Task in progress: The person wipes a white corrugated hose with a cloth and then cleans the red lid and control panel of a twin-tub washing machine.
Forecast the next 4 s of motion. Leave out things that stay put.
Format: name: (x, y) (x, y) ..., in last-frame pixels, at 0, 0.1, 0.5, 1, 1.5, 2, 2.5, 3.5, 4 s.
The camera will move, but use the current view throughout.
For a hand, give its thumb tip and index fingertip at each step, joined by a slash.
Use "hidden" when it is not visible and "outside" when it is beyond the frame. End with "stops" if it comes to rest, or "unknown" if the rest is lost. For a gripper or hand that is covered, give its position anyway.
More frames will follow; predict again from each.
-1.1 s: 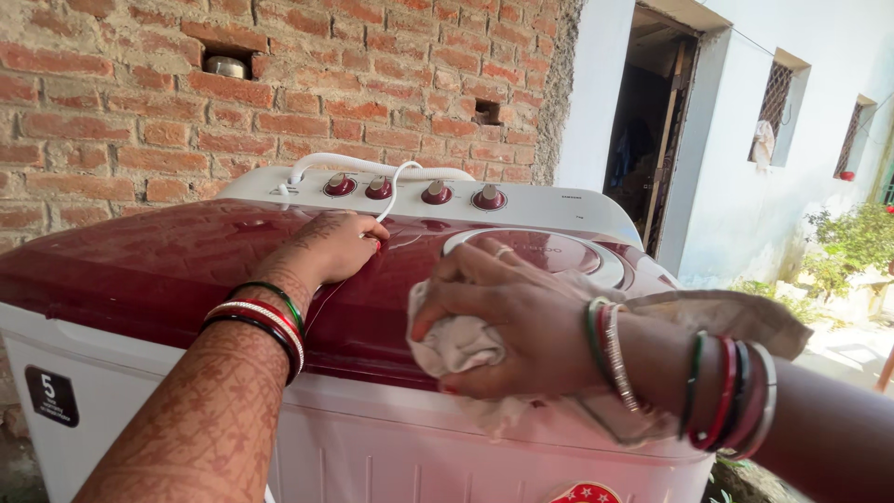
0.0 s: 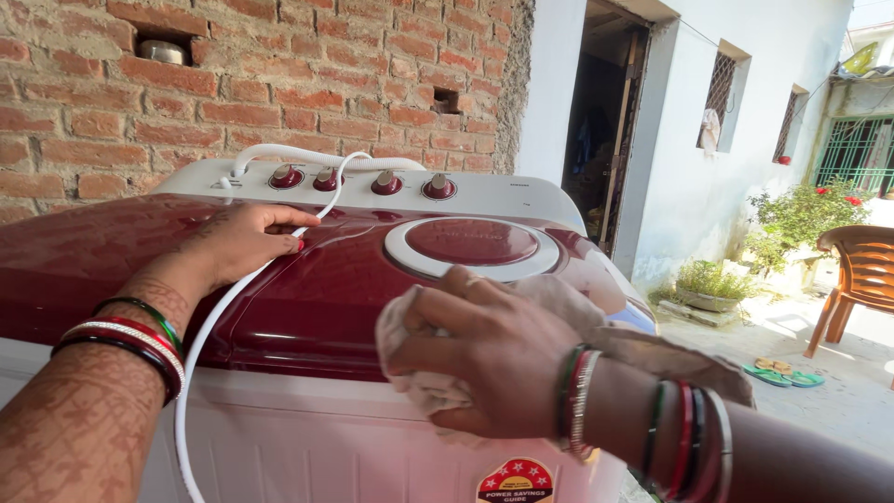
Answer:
beige cleaning cloth: (447, 366) (384, 361) (379, 308) (424, 360) (373, 299) (479, 379) (492, 298) (434, 340) (337, 329)
white power cord: (298, 235) (299, 238) (296, 241) (308, 235) (317, 230) (309, 240) (321, 242) (311, 238) (291, 243)
left hand: (297, 247)/(318, 225) (300, 247)/(320, 228) (302, 239)/(316, 225) (313, 242)/(320, 226) (310, 238)/(320, 224) (317, 243)/(326, 226) (325, 240)/(330, 227) (311, 230)/(324, 223) (306, 213)/(322, 213)
right hand: (440, 419)/(394, 377) (371, 413)/(330, 363) (269, 416)/(226, 368) (423, 424)/(379, 373) (251, 398)/(209, 346) (495, 432)/(424, 393) (464, 316)/(441, 286) (435, 384)/(395, 347) (274, 357)/(242, 327)

